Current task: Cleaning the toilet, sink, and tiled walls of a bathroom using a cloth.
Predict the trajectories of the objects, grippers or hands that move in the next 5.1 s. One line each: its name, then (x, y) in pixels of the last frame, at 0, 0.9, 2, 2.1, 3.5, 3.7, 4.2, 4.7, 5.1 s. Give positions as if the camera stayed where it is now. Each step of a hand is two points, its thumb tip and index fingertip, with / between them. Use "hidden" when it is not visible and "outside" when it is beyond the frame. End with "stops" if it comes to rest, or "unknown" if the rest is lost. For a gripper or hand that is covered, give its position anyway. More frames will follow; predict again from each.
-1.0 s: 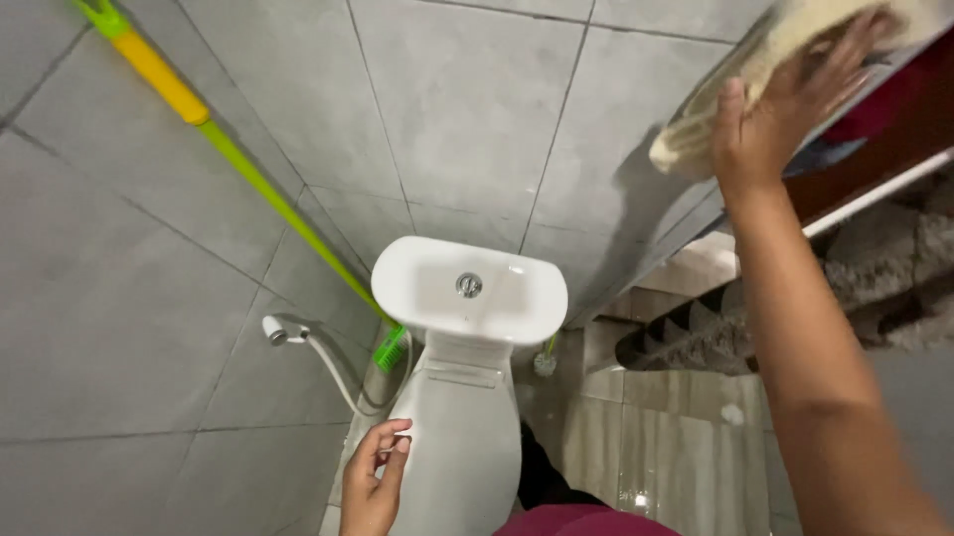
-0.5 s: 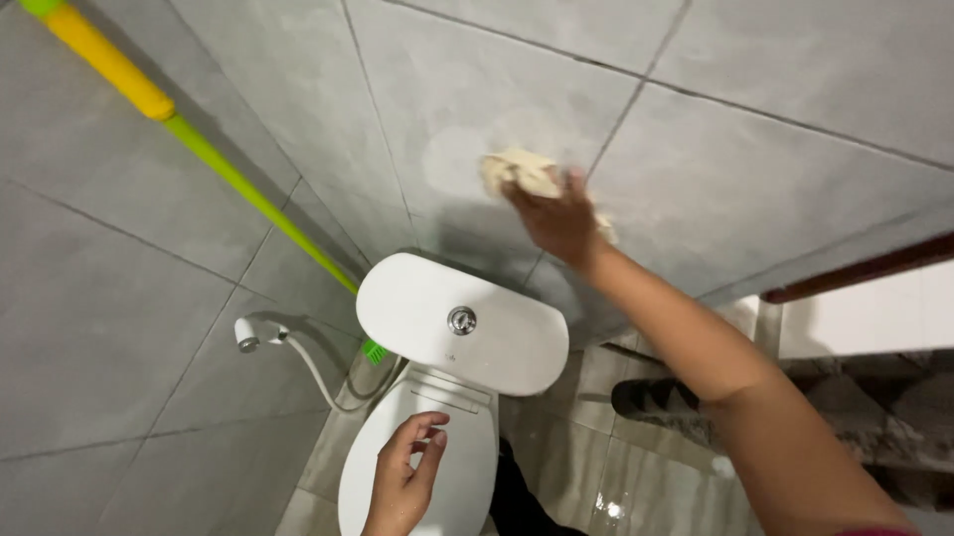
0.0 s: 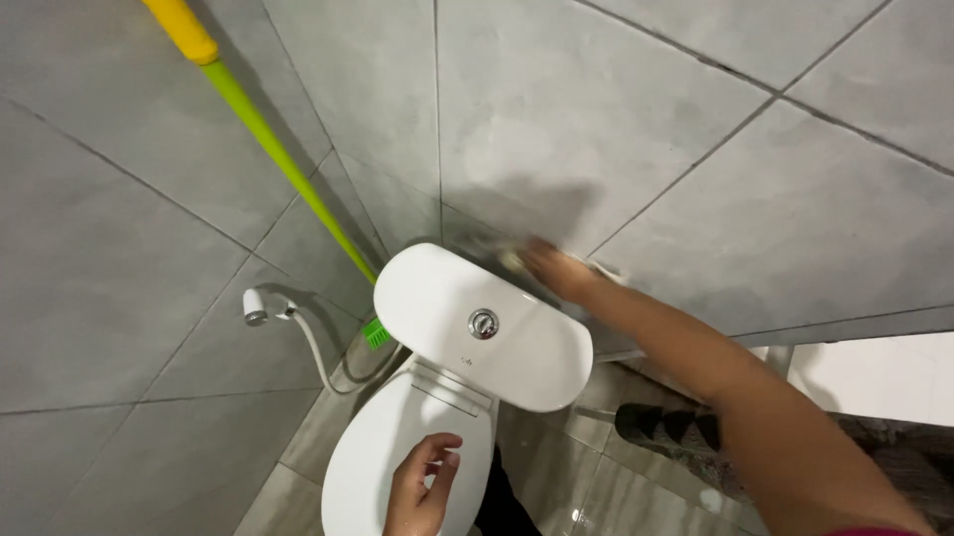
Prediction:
cream cleaning cloth: (537, 264) outside outside outside (501, 258) (546, 304) (479, 251) (513, 370) (530, 287)
left hand: (454, 456)/(459, 444) (458, 434)/(459, 421) (443, 450)/(441, 430) (441, 457)/(440, 438) (404, 442)/(404, 430) (419, 439)/(419, 425) (403, 461)/(402, 445) (422, 452)/(420, 434) (425, 450)/(424, 431)
right hand: (554, 280)/(528, 263) outside unknown

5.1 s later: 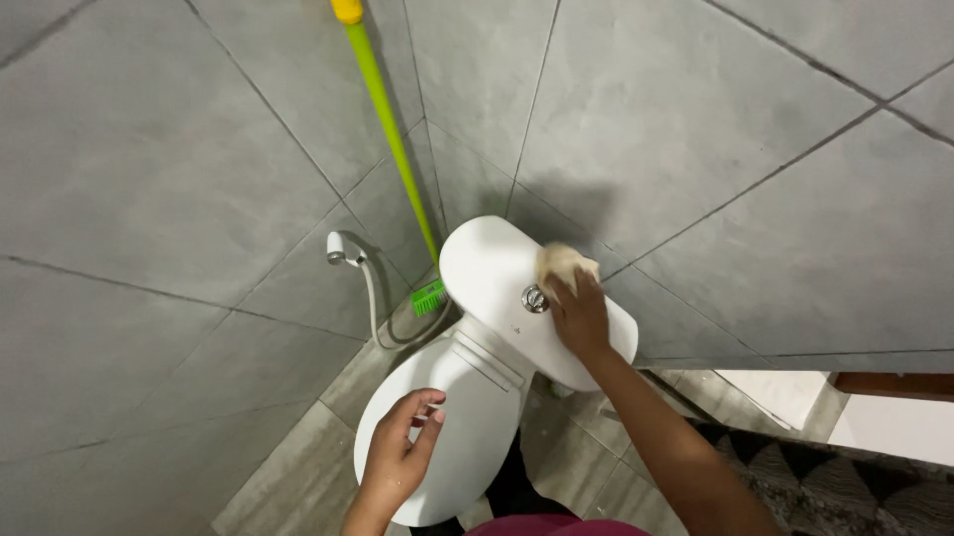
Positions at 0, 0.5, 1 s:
cream cleaning cloth: (565, 270) (611, 345) (435, 257)
left hand: (443, 414)/(443, 395) (419, 421)/(419, 404) (348, 427)/(347, 412)
right hand: (556, 304)/(553, 279) (596, 387)/(595, 358) (453, 299)/(430, 281)

